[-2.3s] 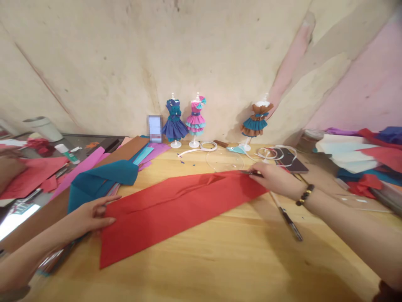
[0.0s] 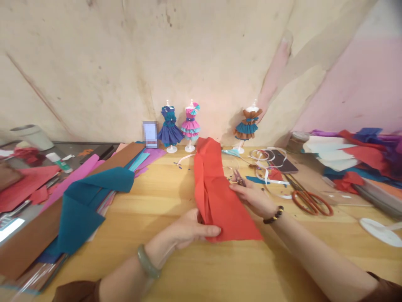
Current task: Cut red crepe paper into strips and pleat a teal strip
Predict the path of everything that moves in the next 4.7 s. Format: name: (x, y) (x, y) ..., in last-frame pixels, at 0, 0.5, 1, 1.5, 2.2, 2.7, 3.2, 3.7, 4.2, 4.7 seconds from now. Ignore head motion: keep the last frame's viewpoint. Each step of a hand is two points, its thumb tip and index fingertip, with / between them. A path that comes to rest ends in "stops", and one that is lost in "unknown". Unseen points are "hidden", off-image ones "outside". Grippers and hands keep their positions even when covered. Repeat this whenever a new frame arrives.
long red crepe paper sheet: (215, 188) (219, 196) (217, 195) (219, 191) (218, 196) (218, 194) (214, 192) (221, 199) (218, 189) (217, 186)
small dark-handled thread snips: (239, 179) (241, 184) (241, 180) (236, 180) (262, 249) (262, 254) (240, 183) (238, 175) (233, 165) (237, 168)
left hand: (221, 228)/(222, 212) (210, 216)/(208, 221) (213, 221)/(215, 216) (212, 213)/(213, 208) (204, 212)/(197, 204) (227, 276)/(228, 269) (232, 274)/(243, 261) (234, 228)/(227, 190) (215, 175)/(206, 158) (212, 160)/(214, 151)
right hand: (228, 184)/(232, 184) (234, 192)/(235, 189) (233, 183)/(235, 184) (233, 181)/(231, 181) (257, 246)/(250, 240) (262, 256)/(252, 243) (233, 186)/(235, 178) (230, 178)/(231, 178) (226, 168)/(224, 168) (230, 169)/(229, 171)

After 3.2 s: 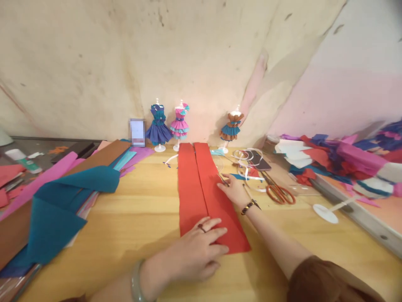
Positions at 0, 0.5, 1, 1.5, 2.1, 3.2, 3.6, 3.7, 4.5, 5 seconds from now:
long red crepe paper sheet: (202, 189) (209, 195) (206, 186) (205, 184) (206, 183) (210, 177) stops
small dark-handled thread snips: (225, 180) (224, 173) (219, 164) (222, 166) (224, 172) (249, 202) (259, 234) (261, 240) (251, 231) (243, 228)
left hand: (219, 260)/(228, 249) (221, 220)/(214, 187) (203, 173)/(194, 157) (200, 159)/(202, 151) (202, 192)/(198, 176) (223, 198)/(223, 191) (228, 217)/(222, 190) (228, 222)/(224, 192) (228, 222)/(225, 193) (225, 224)/(224, 193)
right hand: (219, 183)/(221, 176) (217, 175)/(217, 176) (213, 166)/(211, 166) (217, 167)/(215, 169) (222, 175)/(220, 172) (246, 197)/(246, 210) (251, 221)/(250, 236) (251, 224)/(249, 240) (257, 240)/(248, 224) (264, 250)/(242, 222)

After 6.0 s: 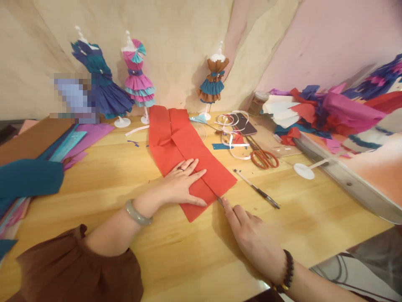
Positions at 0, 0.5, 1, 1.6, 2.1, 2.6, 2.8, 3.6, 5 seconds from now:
small dark-handled thread snips: (221, 202) (220, 200) (221, 202) (219, 200) (220, 201) (219, 200) (217, 198) (214, 192) (210, 186)
right hand: (242, 220)/(224, 200) (242, 217)/(223, 198) (242, 219)/(224, 201) (232, 212)/(221, 196) (236, 214)/(220, 196) (235, 213)/(219, 196) (234, 211)/(218, 194) (232, 207)/(218, 190) (228, 200)/(213, 185)

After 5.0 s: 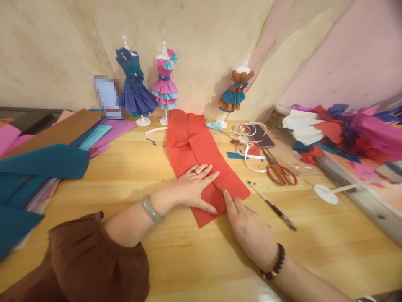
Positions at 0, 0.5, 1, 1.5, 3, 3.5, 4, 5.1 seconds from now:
long red crepe paper sheet: (199, 159) (199, 159) (199, 159) (199, 159) (203, 165) (205, 168) hidden hidden
small dark-handled thread snips: (222, 193) (221, 192) (221, 191) (219, 187) (218, 189) (218, 189) (217, 186) (215, 184)
right hand: (241, 211)/(226, 193) (238, 210)/(223, 192) (237, 208)/(223, 190) (234, 204)/(221, 188) (236, 206)/(221, 188) (234, 205)/(220, 187) (233, 204)/(219, 186) (229, 201)/(217, 184)

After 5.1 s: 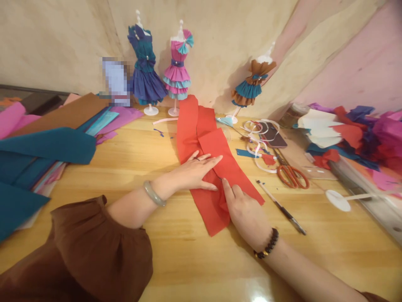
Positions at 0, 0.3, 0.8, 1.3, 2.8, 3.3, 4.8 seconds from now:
long red crepe paper sheet: hidden (213, 164) (213, 164) (215, 173) stops
small dark-handled thread snips: (222, 180) (221, 176) (220, 176) (226, 189) (224, 181) (223, 180) (220, 175)
right hand: (236, 198)/(224, 180) (234, 196)/(224, 177) (232, 195)/(221, 176) (246, 207)/(230, 187) (240, 201)/(227, 182) (238, 199)/(227, 180) (233, 193)/(223, 176)

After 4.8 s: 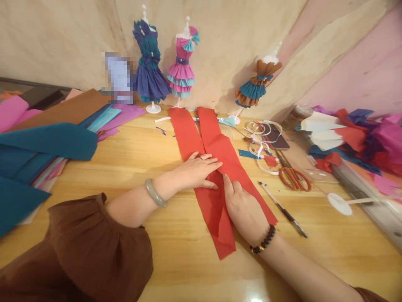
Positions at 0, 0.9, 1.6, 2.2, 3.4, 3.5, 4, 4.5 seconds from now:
long red crepe paper sheet: (217, 173) (219, 178) stops
small dark-handled thread snips: (222, 175) (227, 184) (229, 187) (228, 187) (226, 184) stops
right hand: (235, 194)/(226, 176) (242, 202)/(229, 183) (246, 209)/(233, 188) (246, 209)/(232, 189) (243, 204)/(231, 185) stops

